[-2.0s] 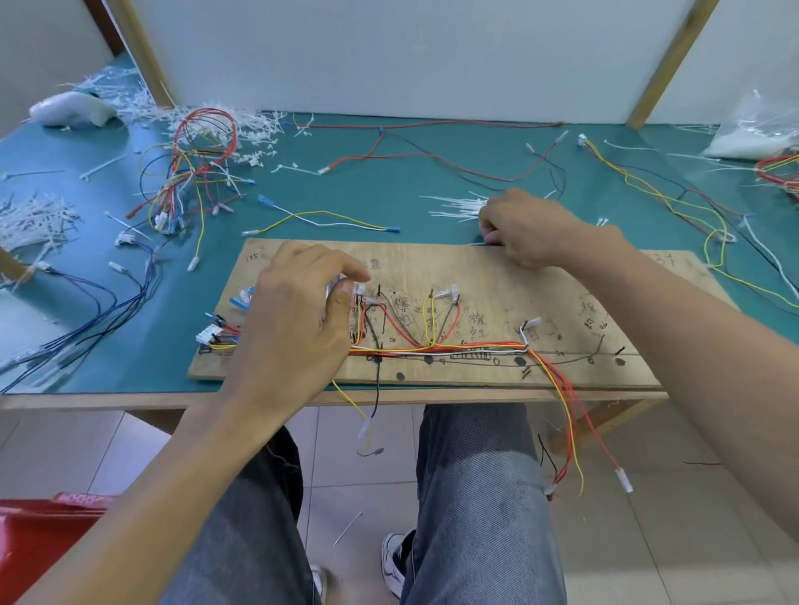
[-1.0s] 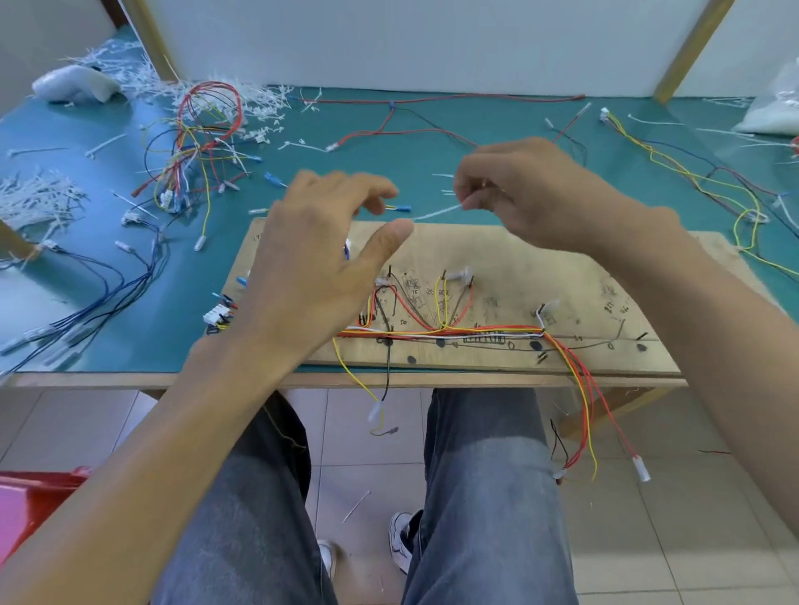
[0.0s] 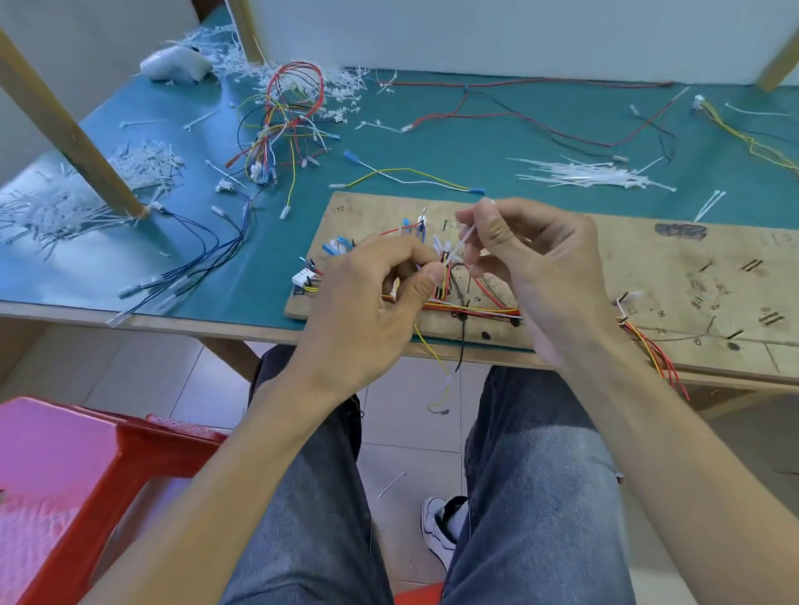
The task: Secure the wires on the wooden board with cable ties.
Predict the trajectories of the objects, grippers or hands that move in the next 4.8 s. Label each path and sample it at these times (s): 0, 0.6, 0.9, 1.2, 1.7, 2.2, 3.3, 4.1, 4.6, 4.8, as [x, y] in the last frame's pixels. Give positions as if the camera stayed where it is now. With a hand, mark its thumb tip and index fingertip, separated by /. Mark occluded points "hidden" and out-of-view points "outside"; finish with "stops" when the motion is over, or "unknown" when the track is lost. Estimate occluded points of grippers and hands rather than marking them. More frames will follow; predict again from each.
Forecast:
white cable tie: [462, 243] [496, 247] [522, 240] [486, 275] [491, 272] [457, 259] [457, 273] stops
left hand: [437, 266]/[434, 281] [427, 278]/[426, 274] [438, 285]/[427, 277] [437, 289]/[428, 278] [435, 291]/[432, 289] [433, 275]/[430, 269] [447, 268]/[443, 264] [446, 276]/[447, 275] stops
right hand: [480, 212]/[461, 224] [521, 224]/[524, 244] [519, 225]/[527, 249] [511, 239]/[515, 266] [519, 249]/[521, 282] [472, 252]/[488, 282] [460, 280]/[456, 273] [455, 277]/[451, 269] [453, 275]/[454, 255] [446, 273]/[452, 229]

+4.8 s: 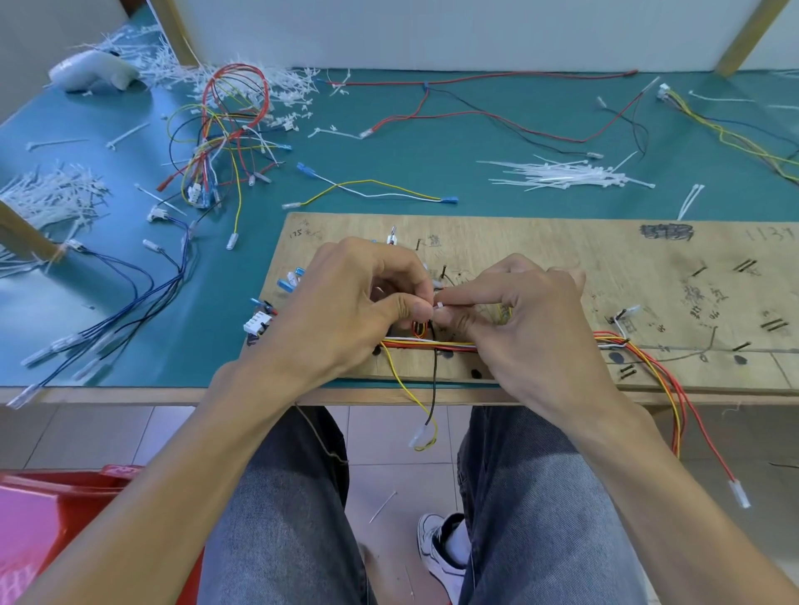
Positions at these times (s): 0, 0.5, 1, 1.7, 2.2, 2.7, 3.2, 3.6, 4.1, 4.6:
white cable tie: [436, 307] [439, 297] [441, 291] [425, 295] [427, 294] [424, 306] [421, 295] [415, 296] [454, 294] [454, 294]
left hand: [424, 307]/[425, 309] [437, 306]/[432, 301] [432, 304]/[438, 297] [420, 312]/[433, 306] [429, 319]/[441, 308] [428, 322]/[438, 310] [422, 316]/[417, 308] [419, 310]/[415, 297] [429, 323]/[445, 317] [419, 303]/[452, 308]
right hand: [425, 307]/[428, 259] [451, 292]/[438, 312] [445, 276]/[475, 302] [435, 277]/[450, 294] [436, 260]/[452, 288] [422, 290]/[438, 323] [421, 288]/[435, 317] [427, 296]/[433, 315] [571, 176]/[578, 178] [578, 187]/[569, 193]

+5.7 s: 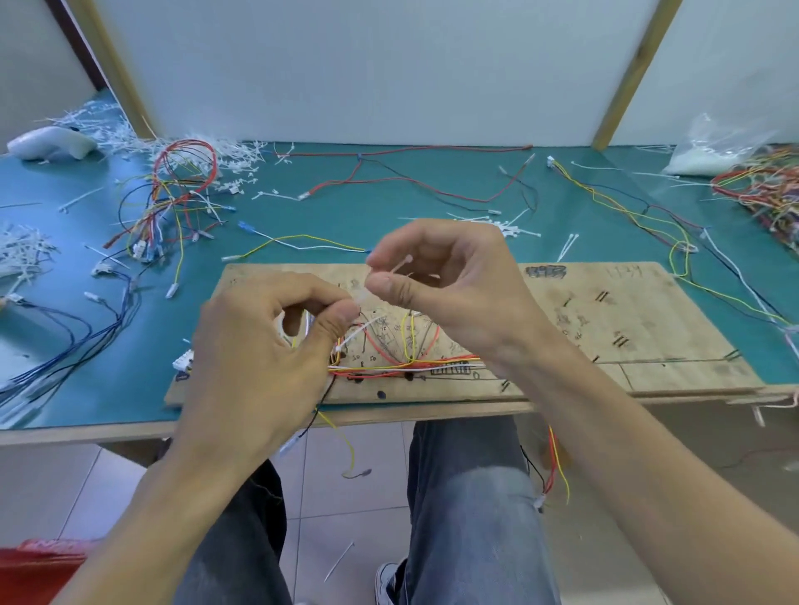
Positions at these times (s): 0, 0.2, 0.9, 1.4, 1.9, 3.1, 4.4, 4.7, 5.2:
white cable tie: [386, 276] [369, 311] [397, 311] [353, 353] [353, 363] [358, 359] [358, 353] [355, 351] [342, 348]
left hand: [354, 304]/[352, 319] [351, 330]/[355, 345] [346, 370]/[347, 362] [335, 409]/[343, 400] [343, 401]/[347, 398] [360, 362]/[359, 372] [365, 356]/[366, 366] [363, 354]/[365, 370] [357, 345]/[356, 367]
right hand: [376, 287]/[379, 270] [384, 294]/[374, 291] [403, 275]/[402, 279] [360, 309]/[362, 315] [349, 319]/[349, 323] [360, 355]/[355, 347] [364, 354]/[358, 341] [366, 352]/[358, 342] [369, 354]/[350, 336]

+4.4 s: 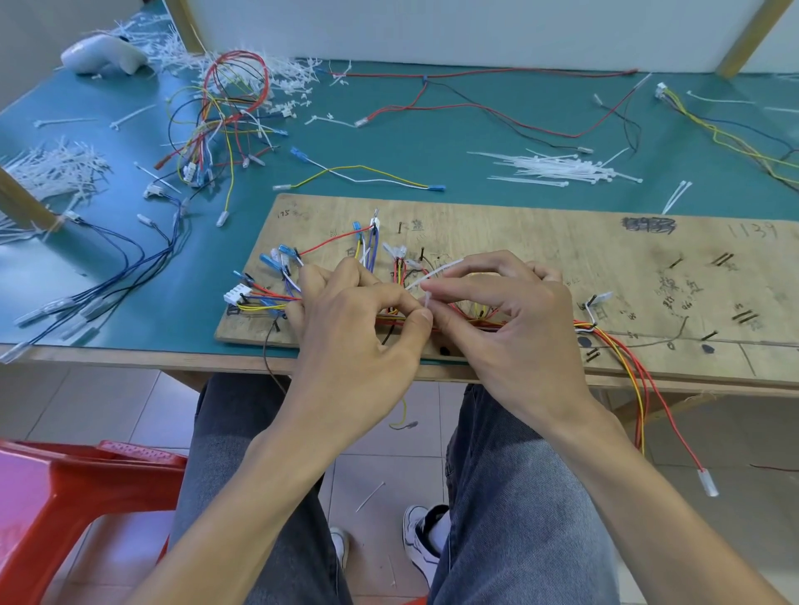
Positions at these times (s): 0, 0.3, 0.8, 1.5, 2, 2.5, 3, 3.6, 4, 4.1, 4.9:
white cable tie: [426, 302] [423, 299] [408, 294] [421, 306] [410, 308] [412, 297] [419, 289] [420, 270] stops
left hand: [432, 305]/[431, 318] [430, 304]/[430, 321] [424, 292]/[419, 317] [421, 282]/[421, 289] [417, 280]/[422, 283] [423, 259]/[422, 265] [406, 258]/[427, 257] [463, 252]/[456, 243] [463, 285]/[432, 284] [464, 297]/[431, 295] [464, 310]/[429, 305]
right hand: [429, 303]/[424, 289] [431, 301]/[424, 289] [435, 304]/[416, 282] [426, 311]/[427, 292] [427, 307]/[417, 302] [412, 315]/[420, 320] [413, 317]/[414, 318] [462, 273]/[471, 251] [668, 187]/[678, 199] [657, 197]/[687, 196] [665, 192]/[690, 191]

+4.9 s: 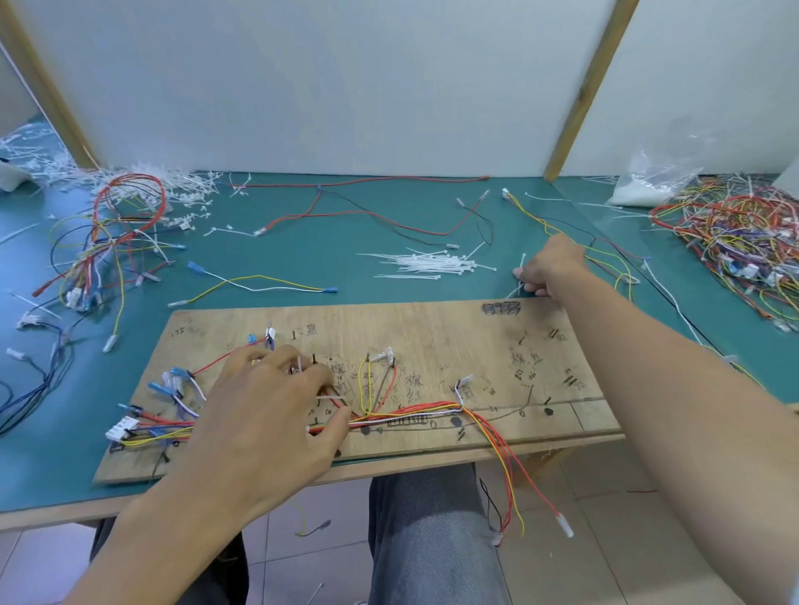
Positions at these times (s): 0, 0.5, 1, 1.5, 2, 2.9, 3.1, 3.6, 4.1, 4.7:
white cable tie: [522, 271] [520, 270] [521, 272] [472, 249] [347, 351] [375, 361] [365, 384] [366, 405] [356, 400] [359, 401]
left hand: [348, 413]/[323, 407] [348, 416]/[319, 412] [342, 414]/[322, 408] [348, 371]/[340, 358] [357, 380]/[360, 385] [343, 459]/[345, 449] [345, 459]/[347, 443] [359, 446]/[360, 442] [355, 420]/[351, 423] [362, 401]/[314, 394]
right hand: [516, 275]/[532, 274] [513, 270]/[532, 282] [518, 267]/[529, 283] [484, 198]/[491, 211] [358, 328]/[357, 314] [381, 352]/[377, 351] [366, 380]/[364, 377] [365, 397]/[364, 409] [358, 400]/[351, 386] [362, 401]/[356, 388]

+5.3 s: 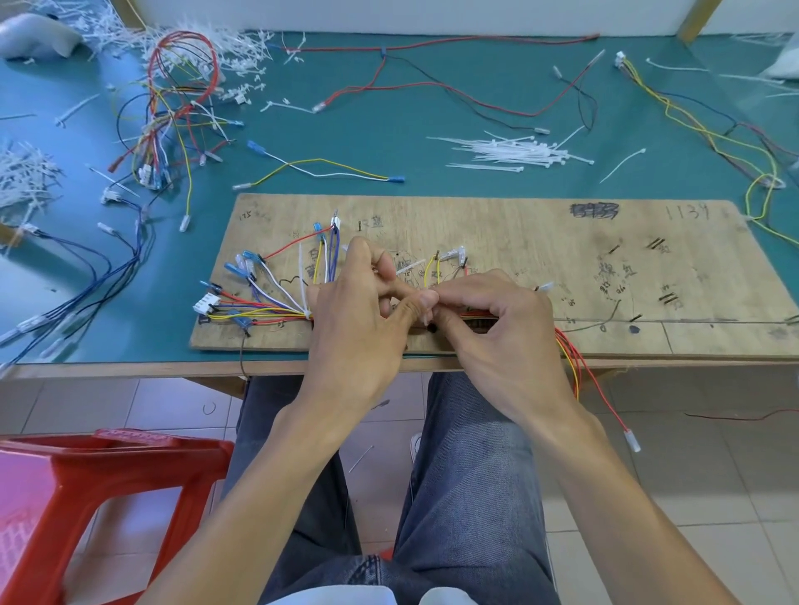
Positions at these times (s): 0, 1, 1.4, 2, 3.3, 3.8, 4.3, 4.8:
white cable tie: hidden hidden hidden hidden [498, 169] [498, 169] [496, 169] [497, 140]
left hand: [430, 294]/[389, 284] [434, 297]/[396, 285] [436, 290]/[423, 287] [429, 279]/[425, 278] [409, 259]/[428, 265] [482, 188]/[480, 196] [467, 163]/[467, 165] [487, 145]/[488, 152]
right hand: [434, 308]/[423, 307] [431, 299]/[427, 288] [429, 312]/[418, 301] [425, 300]/[420, 299] [426, 313]/[425, 321] [542, 323]/[535, 305] [549, 331]/[544, 318] [590, 248]/[588, 233]

